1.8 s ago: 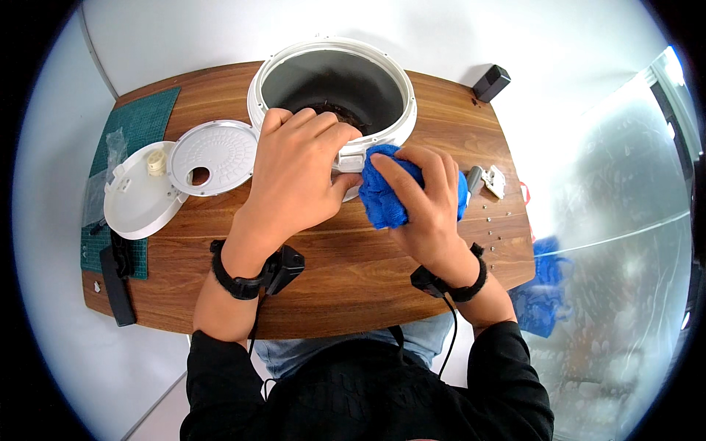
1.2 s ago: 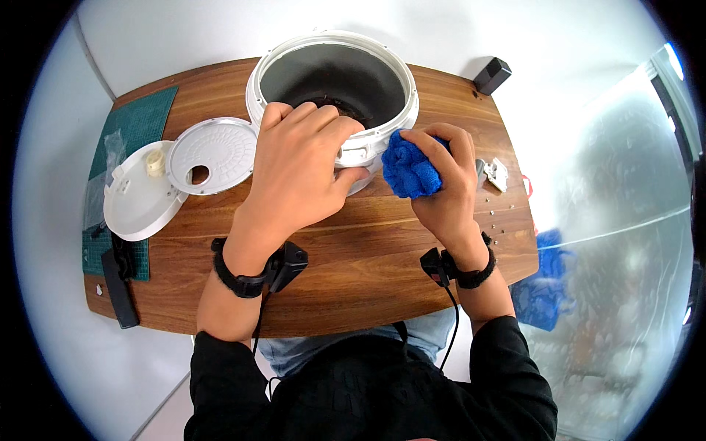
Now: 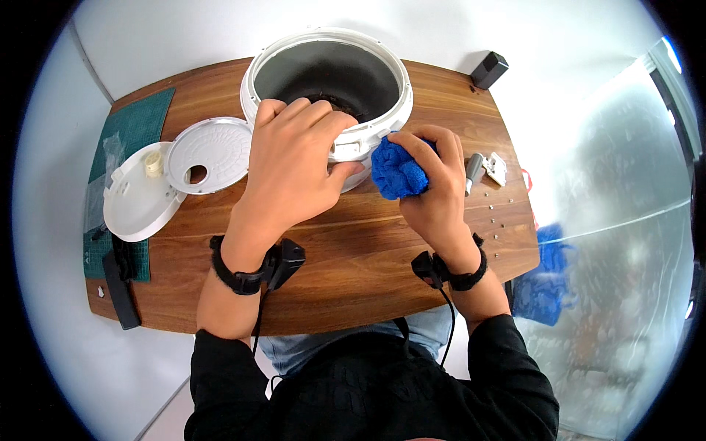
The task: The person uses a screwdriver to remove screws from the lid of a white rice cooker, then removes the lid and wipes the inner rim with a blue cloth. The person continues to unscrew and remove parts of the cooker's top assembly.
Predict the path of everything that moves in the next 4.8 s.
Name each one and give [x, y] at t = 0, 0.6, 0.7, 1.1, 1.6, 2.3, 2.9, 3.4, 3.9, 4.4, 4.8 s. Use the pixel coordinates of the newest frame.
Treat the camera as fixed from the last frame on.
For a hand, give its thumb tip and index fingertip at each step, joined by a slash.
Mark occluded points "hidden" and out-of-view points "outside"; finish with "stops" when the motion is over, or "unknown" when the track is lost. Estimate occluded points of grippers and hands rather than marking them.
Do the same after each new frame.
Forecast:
blue cloth: [397, 170] [379, 183] [383, 179] [377, 188] [375, 184] [376, 184] [367, 183] [374, 184] [372, 178] [377, 181] [369, 170]
left hand: [351, 166]/[349, 129] [343, 166]/[354, 128] [339, 165]/[354, 127] [331, 165]/[345, 126] [325, 166]/[333, 135] [330, 167]/[336, 137] [326, 168]/[338, 133] [331, 170]/[339, 136] [335, 168]/[337, 138] stops
right hand: [399, 180]/[389, 139] [387, 194]/[369, 148] [391, 189]/[373, 145] [384, 203]/[371, 153] [383, 197]/[363, 152] [383, 198]/[368, 148] [376, 197]/[361, 148] [385, 192]/[368, 149] [381, 183]/[363, 144] [385, 183]/[366, 147] [385, 170]/[359, 129]

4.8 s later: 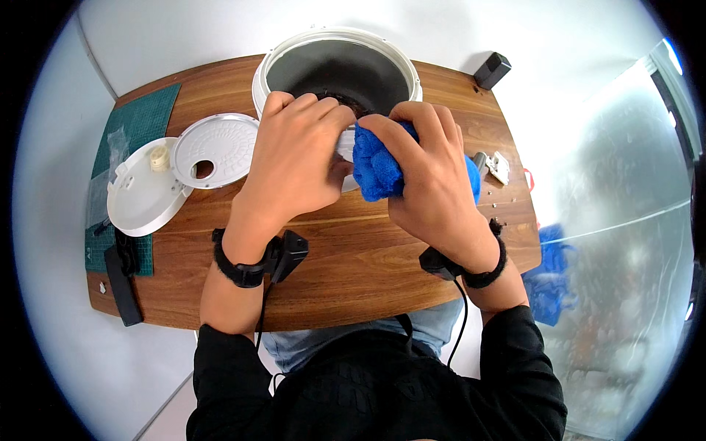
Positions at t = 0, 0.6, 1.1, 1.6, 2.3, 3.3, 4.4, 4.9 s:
white rice cooker body: [336, 94] [334, 94] [338, 101] [340, 99] [342, 99] [353, 109] stops
blue cloth: [379, 165] [381, 167] [392, 183] [392, 181] [404, 163] [429, 157] [423, 180] [421, 190]
left hand: [345, 161]/[348, 131] [340, 161]/[341, 132] [341, 174]/[362, 127] [340, 169]/[366, 127] [351, 165]/[357, 136] [351, 181]/[349, 157] [378, 174]/[382, 143] [372, 175]/[374, 144]
right hand: [395, 166]/[372, 125] [380, 175]/[363, 134] [392, 196]/[393, 147] [389, 184]/[382, 152] [407, 168]/[409, 131] [424, 173]/[427, 121] [426, 184]/[421, 148] [418, 200]/[410, 164]

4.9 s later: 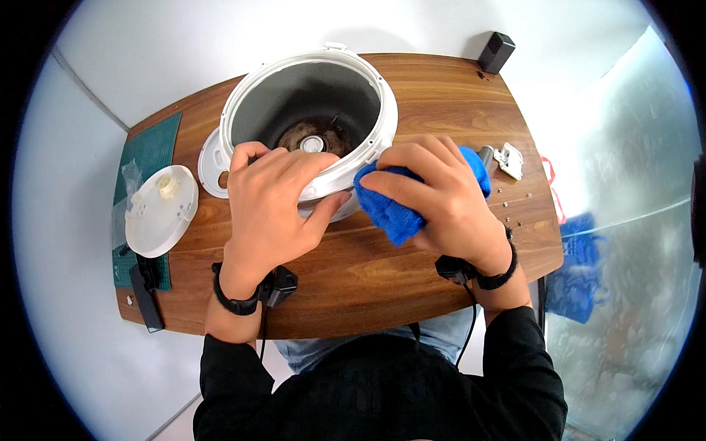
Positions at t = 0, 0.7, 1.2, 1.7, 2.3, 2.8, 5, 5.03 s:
blue cloth: [390, 205] [403, 191] [384, 212] [403, 189] [412, 176] [395, 189] [409, 171] [407, 172]
left hand: [338, 193]/[332, 163] [334, 194]/[329, 167] [331, 195]/[327, 167] [344, 198]/[333, 170] [348, 198]/[325, 183] [341, 202]/[322, 191] [348, 195]/[330, 179] [348, 195]/[329, 178]
right hand: [394, 214]/[370, 180] [406, 198]/[383, 168] [396, 207]/[371, 181] [405, 189]/[387, 158] [408, 178]/[391, 148] [395, 197]/[380, 146] [418, 168]/[372, 142] [418, 167]/[372, 142]

